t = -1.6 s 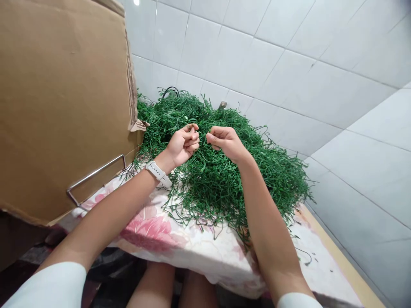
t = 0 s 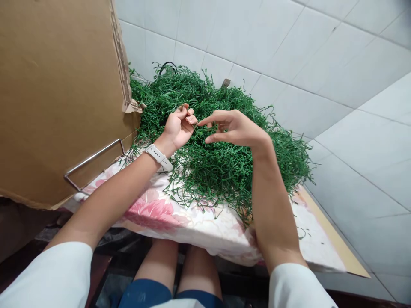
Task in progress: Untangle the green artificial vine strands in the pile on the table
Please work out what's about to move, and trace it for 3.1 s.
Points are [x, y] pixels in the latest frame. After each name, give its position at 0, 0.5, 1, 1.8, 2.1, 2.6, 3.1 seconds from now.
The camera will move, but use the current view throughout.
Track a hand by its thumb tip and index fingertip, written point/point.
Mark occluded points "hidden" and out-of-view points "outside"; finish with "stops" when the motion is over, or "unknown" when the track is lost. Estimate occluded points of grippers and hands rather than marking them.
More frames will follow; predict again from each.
green artificial vine sprig: [191, 118] [202, 113] [207, 96] [198, 109] [198, 117] hidden hidden
left hand: [188, 108]/[186, 106] [206, 123]/[202, 119] [206, 122]/[202, 121] [198, 116]/[200, 118] [200, 118]/[203, 117] [211, 128]/[214, 130] [208, 123]/[211, 124]
right hand: [206, 142]/[201, 130] [202, 120]/[213, 136] [197, 124]/[214, 136] [243, 100]/[241, 112] [248, 108]/[246, 116] [229, 113]/[227, 119] [391, 11]/[347, 60]

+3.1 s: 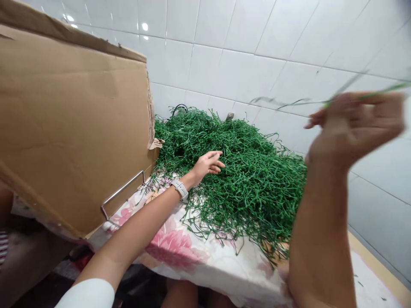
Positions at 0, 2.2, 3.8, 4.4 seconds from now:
tangled bunch of green vine strands: hidden [200, 96] [226, 92] hidden
left hand: [219, 154]/[222, 154] [206, 154]/[206, 152] [192, 137]/[176, 128] [222, 145]/[223, 140]
right hand: [342, 97]/[328, 115] [192, 84]/[201, 90] [242, 78]/[244, 77] [219, 135]/[221, 126]

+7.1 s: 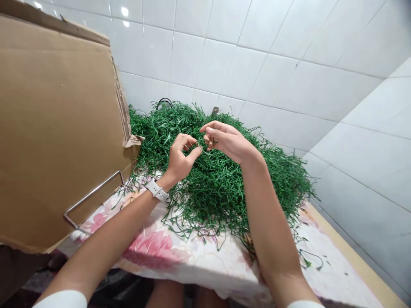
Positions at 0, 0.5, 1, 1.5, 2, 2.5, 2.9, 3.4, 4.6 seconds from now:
branched green vine strand: [204, 142] [203, 152] [197, 155] [202, 154] [228, 142] [220, 145] [215, 135] [210, 125] [219, 137]
left hand: [199, 148]/[195, 149] [209, 144]/[199, 162] [200, 140]/[194, 158] [205, 140]/[201, 152] [235, 142]/[226, 150] [216, 157]/[216, 157] [225, 126]/[218, 126] [228, 118]/[221, 124] [223, 127]/[221, 123]
right hand: [204, 130]/[203, 133] [203, 131]/[214, 132] [264, 109]/[272, 123] [256, 120]/[257, 124] [247, 104]/[242, 123] [211, 126]/[217, 132] [227, 126]/[231, 130] [234, 116]/[233, 124] [226, 114]/[227, 124]

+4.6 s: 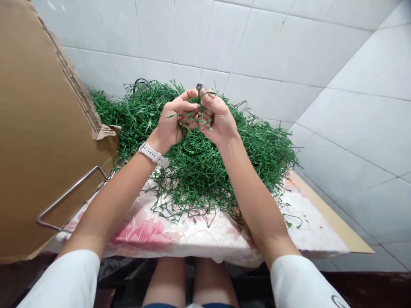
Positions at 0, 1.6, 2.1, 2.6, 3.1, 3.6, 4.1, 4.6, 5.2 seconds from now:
branched green vine strand: [196, 116] [209, 112] [195, 109] [197, 112] [200, 100] [195, 106] [198, 99] [193, 99] [193, 89]
left hand: [199, 103]/[196, 99] [210, 101]/[203, 95] [197, 90]/[193, 83] [207, 96]/[203, 91] [202, 90]/[197, 87] [194, 91]/[177, 88] [190, 83]/[183, 81] [200, 84]/[193, 84] [199, 75]/[187, 74]

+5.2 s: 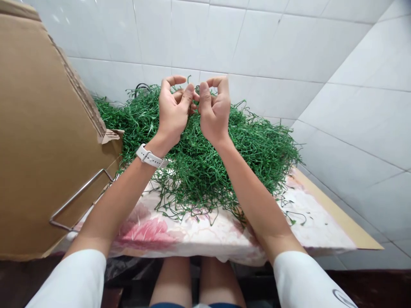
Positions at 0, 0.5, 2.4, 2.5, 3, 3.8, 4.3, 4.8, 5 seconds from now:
branched green vine strand: [191, 92] [204, 103] [197, 92] [203, 91] [198, 87] [197, 87] [204, 87] [204, 92] [207, 96]
left hand: [196, 79]/[185, 78] [212, 96]/[203, 97] [212, 107]/[194, 98] [212, 106]/[197, 100] [210, 101]/[196, 104] [211, 97]/[198, 102] [215, 100]/[199, 104] [203, 107]/[194, 107] [208, 107]/[196, 109]
right hand: [204, 78]/[202, 88] [210, 73]/[201, 91] [203, 87]/[200, 94] [208, 84]/[203, 91] [221, 76]/[208, 83] [218, 76]/[210, 85] [208, 79]/[210, 83] [215, 70]/[205, 94] [208, 73]/[204, 95]

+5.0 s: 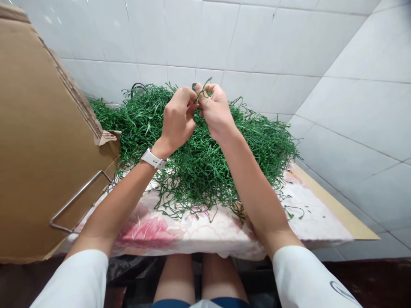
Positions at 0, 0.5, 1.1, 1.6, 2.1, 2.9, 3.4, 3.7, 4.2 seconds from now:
branched green vine strand: [202, 94] [189, 104] [186, 101] [191, 96] [197, 83] [211, 90] [188, 87] [192, 87] [187, 96]
left hand: [203, 105]/[191, 107] [199, 96]/[187, 101] [193, 91]/[180, 94] [201, 93]/[194, 96] [209, 94]/[200, 97] [216, 98]/[209, 99] [198, 100]/[196, 99] [202, 95]/[197, 92] [190, 85]/[180, 85]
right hand: [201, 71]/[199, 93] [193, 87]/[202, 97] [226, 60]/[224, 80] [225, 73]/[227, 85] unknown

